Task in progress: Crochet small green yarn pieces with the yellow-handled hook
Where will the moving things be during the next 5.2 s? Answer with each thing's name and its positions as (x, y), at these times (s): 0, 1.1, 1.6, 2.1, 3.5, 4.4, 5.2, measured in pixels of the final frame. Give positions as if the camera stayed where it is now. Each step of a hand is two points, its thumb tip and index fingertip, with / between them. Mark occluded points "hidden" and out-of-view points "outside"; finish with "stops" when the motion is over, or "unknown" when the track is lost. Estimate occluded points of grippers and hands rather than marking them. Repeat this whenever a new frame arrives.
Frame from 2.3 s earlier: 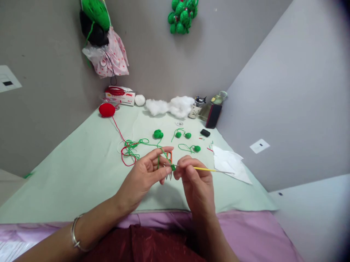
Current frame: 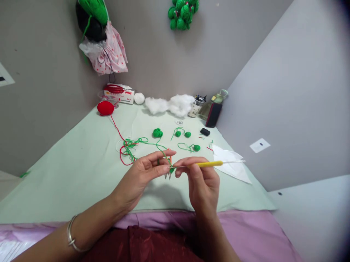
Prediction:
yellow-handled crochet hook: (208, 164) (213, 171) (201, 175) (205, 163) (190, 194) (202, 164) (206, 166)
left hand: (173, 163)/(175, 152) (172, 162)/(175, 155) (174, 163)/(176, 152) (173, 165)/(175, 152) (174, 164)/(176, 156) (171, 167)/(177, 157) (172, 170)/(179, 158)
right hand: (192, 164)/(184, 165) (191, 166)/(185, 164) (182, 168)/(175, 167) (191, 162)/(184, 164) (178, 175)/(171, 169) (193, 161)/(187, 164) (195, 164)/(189, 166)

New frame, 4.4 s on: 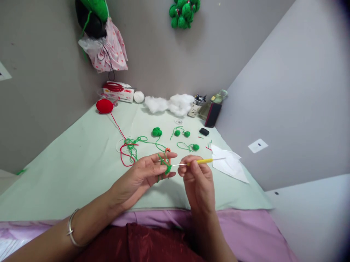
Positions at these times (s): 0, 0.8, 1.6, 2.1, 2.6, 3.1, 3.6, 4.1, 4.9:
yellow-handled crochet hook: (201, 162) (206, 165) (208, 166) (209, 167) (211, 187) (215, 175) (214, 175) (210, 168) (202, 166)
small green crochet piece with trailing yarn: (168, 169) (169, 171) (172, 172) (171, 167) (169, 166) (170, 167) (170, 167) (172, 169) (176, 169)
right hand: (192, 160)/(186, 162) (195, 163)/(188, 165) (195, 164)/(189, 167) (194, 163)/(188, 166) (191, 173)/(184, 171) (196, 169)/(190, 170) (194, 168)/(188, 171) (197, 165)/(189, 169) (191, 162)/(185, 163)

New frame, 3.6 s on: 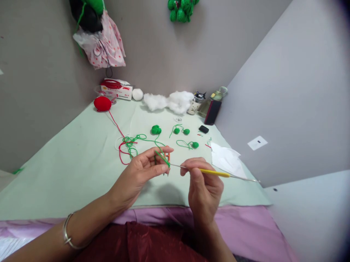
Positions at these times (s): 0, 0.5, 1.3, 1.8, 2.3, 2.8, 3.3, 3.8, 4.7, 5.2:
yellow-handled crochet hook: (213, 172) (209, 165) (201, 164) (194, 157) (199, 160) (202, 170) (203, 171) (191, 196) (204, 164) (207, 186)
small green crochet piece with trailing yarn: (168, 165) (170, 167) (174, 167) (177, 165) (174, 166) (173, 165) (172, 164) (171, 165) (173, 165) (169, 166)
left hand: (171, 163)/(173, 150) (174, 167)/(175, 150) (170, 159)/(171, 151) (165, 154)/(168, 146) (170, 159)/(173, 148) (178, 166)/(175, 146) (171, 163)/(171, 145) (172, 165)/(162, 134) (172, 165)/(163, 136) (170, 164)/(162, 135)
right hand: (193, 166)/(186, 168) (195, 163)/(188, 167) (189, 159)/(184, 161) (192, 157)/(188, 158) (190, 158)/(184, 160) (186, 164)/(179, 164) (187, 164)/(181, 164) (173, 175)/(170, 169) (192, 160)/(185, 162) (185, 175)/(177, 169)

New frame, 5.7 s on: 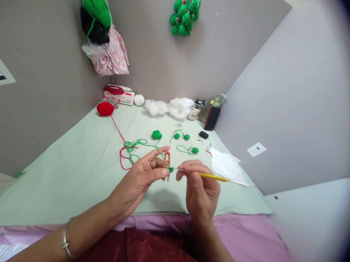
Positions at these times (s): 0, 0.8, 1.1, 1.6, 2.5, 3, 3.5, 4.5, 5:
yellow-handled crochet hook: (211, 177) (205, 177) (207, 167) (179, 204) (212, 182) (210, 173) (207, 175) (207, 178) (175, 197)
small green crochet piece with trailing yarn: (171, 170) (173, 170) (172, 171) (170, 169) (167, 166) (168, 168) (171, 170) (165, 166) (165, 164)
left hand: (171, 168)/(169, 146) (174, 168)/(173, 148) (174, 168)/(174, 153) (171, 168)/(170, 148) (170, 162)/(174, 154) (171, 163)/(173, 149) (174, 170)/(174, 152) (167, 164)/(170, 152) (171, 165)/(170, 153)
right hand: (192, 171)/(185, 171) (188, 170)/(181, 170) (195, 166)/(185, 168) (173, 183)/(165, 174) (189, 174)/(183, 170) (191, 168)/(185, 166) (187, 168)/(181, 168) (187, 170)/(181, 169) (170, 177)/(161, 172)

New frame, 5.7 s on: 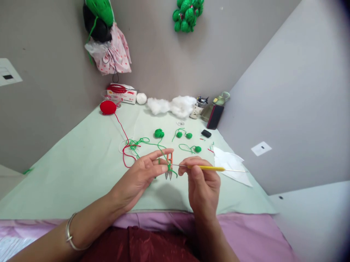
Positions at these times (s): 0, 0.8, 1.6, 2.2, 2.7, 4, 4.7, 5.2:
yellow-handled crochet hook: (211, 168) (214, 169) (204, 177) (206, 171) (206, 170) (216, 178) (209, 166) (178, 202)
left hand: (172, 164)/(174, 149) (172, 163)/(172, 152) (177, 169)/(179, 154) (173, 163)/(176, 151) (174, 167)/(176, 154) (173, 167)/(172, 165) (174, 164)/(175, 153) (174, 164)/(172, 148)
right hand: (193, 164)/(186, 165) (195, 166)/(186, 167) (185, 168)/(177, 168) (188, 166)/(181, 166) (187, 165)/(181, 164) (196, 170)/(187, 170) (194, 164)/(185, 167) (176, 178)/(164, 173)

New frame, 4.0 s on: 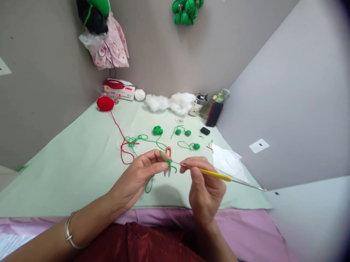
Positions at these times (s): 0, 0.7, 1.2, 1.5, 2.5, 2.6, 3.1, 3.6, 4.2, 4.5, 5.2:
yellow-handled crochet hook: (214, 174) (207, 162) (175, 199) (208, 167) (204, 162) (209, 163) (200, 185) (185, 191) (206, 162) (197, 206) (193, 187)
left hand: (171, 163)/(170, 161) (172, 161)/(173, 149) (172, 160)/(171, 144) (172, 163)/(174, 148) (172, 161)/(173, 151) (171, 159)/(173, 150) (173, 160)/(176, 151) (173, 161)/(174, 148) (173, 162)/(175, 152) (172, 161)/(173, 149) (174, 162)/(173, 148)
right hand: (194, 166)/(185, 166) (192, 161)/(183, 163) (174, 175)/(161, 169) (189, 163)/(180, 164) (189, 160)/(182, 162) (193, 161)/(184, 163) (181, 171)/(172, 166) (174, 171)/(167, 165) (191, 161)/(182, 162) (177, 179)/(168, 173) (177, 169)/(169, 164)

